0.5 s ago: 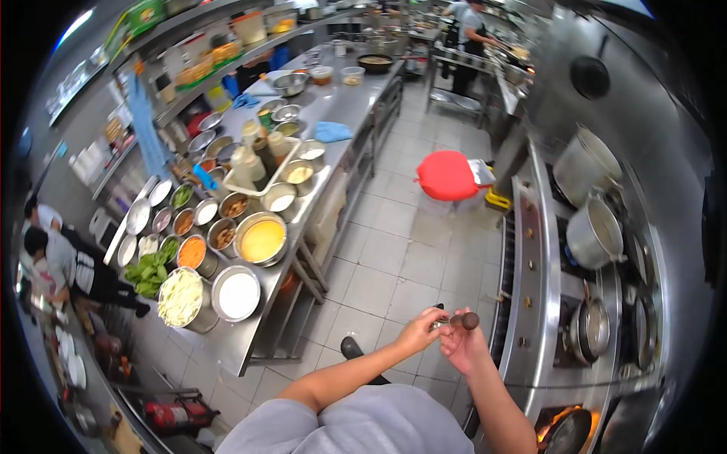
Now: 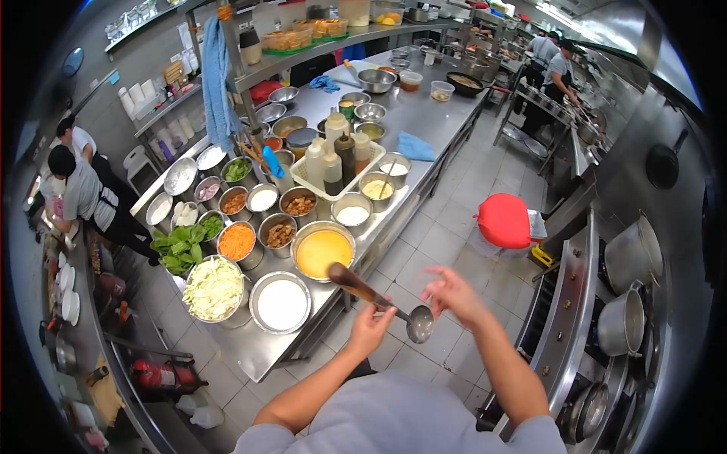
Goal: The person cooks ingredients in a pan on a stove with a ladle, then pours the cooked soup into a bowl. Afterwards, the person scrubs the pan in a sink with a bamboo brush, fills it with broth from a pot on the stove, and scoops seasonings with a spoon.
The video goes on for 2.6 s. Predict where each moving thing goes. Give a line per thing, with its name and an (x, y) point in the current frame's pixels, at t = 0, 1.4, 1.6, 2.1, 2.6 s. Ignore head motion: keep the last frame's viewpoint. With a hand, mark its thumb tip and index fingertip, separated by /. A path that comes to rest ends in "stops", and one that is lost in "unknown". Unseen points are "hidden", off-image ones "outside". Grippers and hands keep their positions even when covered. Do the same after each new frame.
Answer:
metal ladle with wooden handle: (384, 304) (307, 243) (305, 228) (309, 224) hidden
small metal seasoning spoon: (387, 179) (397, 153) (407, 159) (407, 147) (407, 150)
left hand: (392, 309)/(390, 300) (279, 255)/(267, 254) (278, 238)/(268, 236) (283, 231)/(271, 228) unknown
right hand: (431, 282)/(427, 267) (412, 172)/(406, 171) (424, 176)/(417, 174) (407, 151)/(406, 153) (406, 152)/(406, 157)

